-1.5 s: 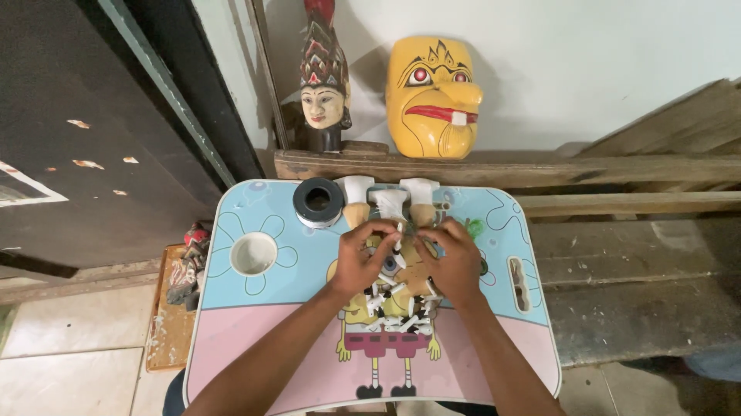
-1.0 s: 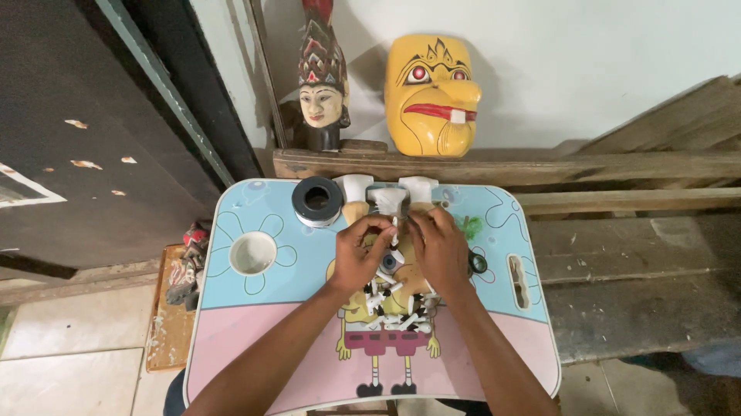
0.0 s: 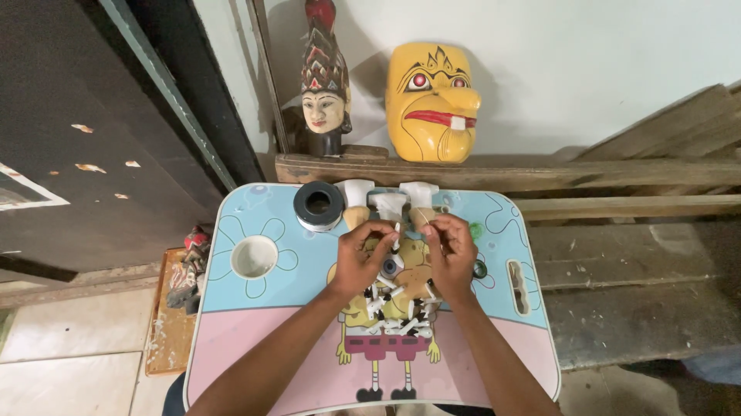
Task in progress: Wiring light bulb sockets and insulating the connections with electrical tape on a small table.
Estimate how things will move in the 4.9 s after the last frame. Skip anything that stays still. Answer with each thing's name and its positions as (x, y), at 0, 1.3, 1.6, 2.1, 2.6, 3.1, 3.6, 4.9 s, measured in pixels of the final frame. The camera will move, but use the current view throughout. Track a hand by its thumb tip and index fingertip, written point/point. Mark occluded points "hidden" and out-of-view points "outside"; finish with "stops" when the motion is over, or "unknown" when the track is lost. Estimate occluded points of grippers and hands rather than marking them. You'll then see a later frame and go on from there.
thin white string: (424, 216) (414, 229) (412, 228) (413, 228) (405, 228) (414, 224) (422, 221) (395, 237)
left hand: (396, 232)/(395, 231) (397, 233)/(393, 232) (396, 232)/(392, 232) (401, 236)/(398, 235) (405, 240)/(406, 238) (408, 243)/(407, 242) (408, 246)/(405, 245) (381, 226)/(381, 231)
right hand: (430, 229)/(433, 220) (428, 239)/(426, 234) (428, 237)/(426, 233) (425, 234)/(421, 231) (415, 240)/(418, 220) (409, 241)/(408, 233) (430, 233)/(423, 229) (409, 240)/(401, 241)

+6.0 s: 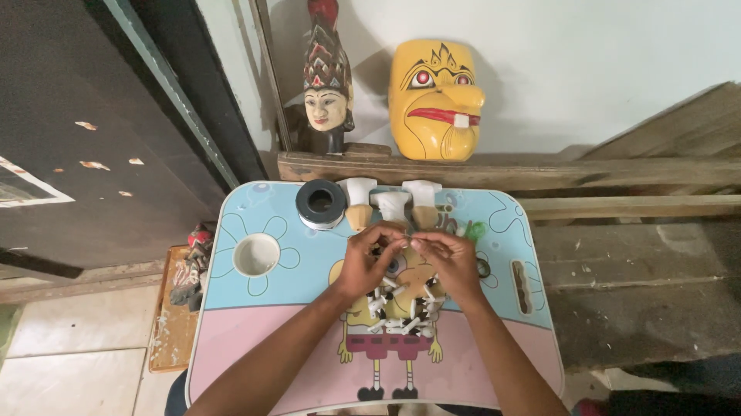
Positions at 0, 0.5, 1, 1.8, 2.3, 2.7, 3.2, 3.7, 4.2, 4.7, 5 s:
left hand: (410, 239)/(406, 236) (407, 238)/(405, 238) (413, 243)/(411, 243) (411, 247)/(411, 225) (406, 238)/(405, 230) (405, 234)/(403, 228) (398, 230)/(399, 228) (405, 236)/(408, 234) stops

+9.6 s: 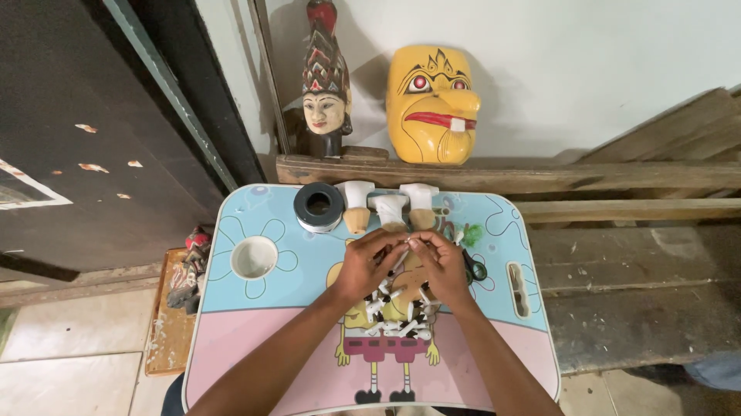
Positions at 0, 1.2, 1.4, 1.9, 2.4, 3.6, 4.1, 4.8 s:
white jointed stick piece with black band: (398, 262) (398, 262) (396, 261) (394, 260) (390, 268) (416, 259) (427, 229) (441, 246)
thin white string: (408, 239) (404, 240) (401, 238) (395, 237) (393, 236) (412, 236) (403, 231) (399, 230)
left hand: (406, 245)/(411, 235) (402, 241)/(406, 237) (396, 236)/(400, 234) (389, 230)/(392, 231) (386, 229)/(392, 231) (404, 241)/(409, 238) (386, 232)/(392, 228) (370, 222)/(378, 222)
right hand: (415, 242)/(408, 243) (411, 242)/(403, 242) (408, 242)/(401, 237) (407, 244)/(401, 240) (406, 249)/(395, 234) (417, 242)/(440, 209) (421, 240)/(435, 218) (426, 242)/(422, 227)

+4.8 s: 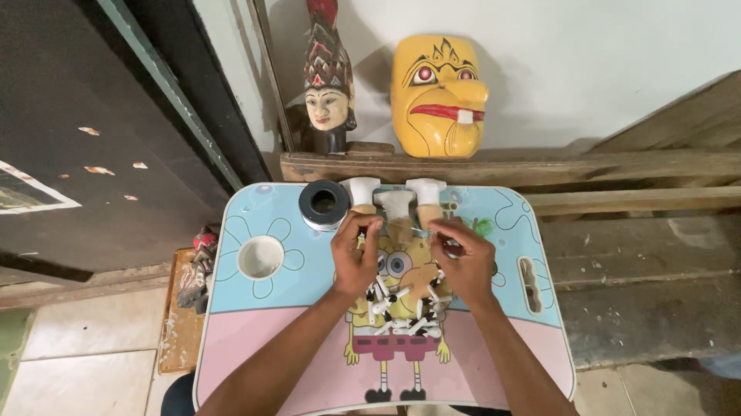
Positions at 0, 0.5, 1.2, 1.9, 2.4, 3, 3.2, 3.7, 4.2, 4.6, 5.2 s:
white jointed stick piece with black band: (449, 243) (413, 275) (421, 279) (458, 254) (423, 282) stops
thin white string: (405, 228) (414, 235) (415, 236) (417, 230) (413, 241) (429, 233) (428, 232) (416, 232) stops
white jointed stick piece with black band: hidden hidden hidden hidden hidden (409, 233) (403, 231) (390, 252) stops
left hand: (376, 220)/(384, 220) (402, 233)/(407, 231) (406, 237)/(412, 233) (382, 225)/(400, 224) (406, 238)/(415, 238) (406, 241)/(409, 227) (397, 239)/(405, 220) (412, 242)/(416, 241) (412, 245)/(412, 244) stops
right hand: (434, 239)/(429, 224) (413, 248)/(421, 225) (425, 237)/(422, 232) (394, 301)/(390, 298) (421, 252)/(416, 252) (429, 235)/(431, 235) (430, 235)/(433, 235) (420, 243)/(421, 241) stops

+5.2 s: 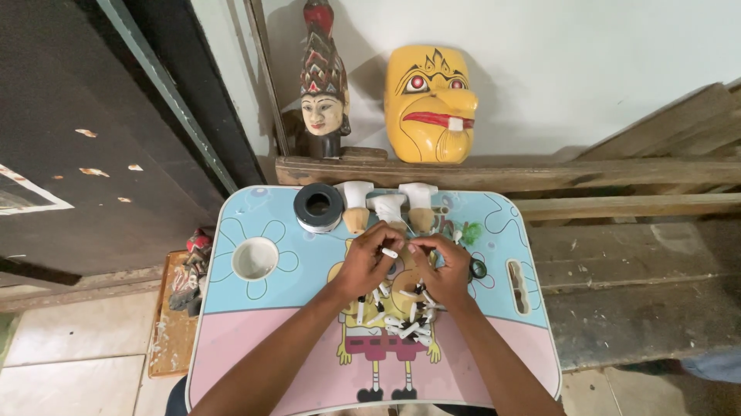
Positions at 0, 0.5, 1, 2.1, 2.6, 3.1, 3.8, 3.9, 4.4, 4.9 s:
left hand: (401, 242)/(403, 246) (403, 244)/(403, 247) (394, 238)/(401, 236) (397, 249)/(403, 246) (398, 248)/(403, 248) (398, 250)/(403, 246) (404, 251)/(409, 240) (405, 252)/(410, 241) (406, 254)/(410, 244) (411, 255)/(410, 249)

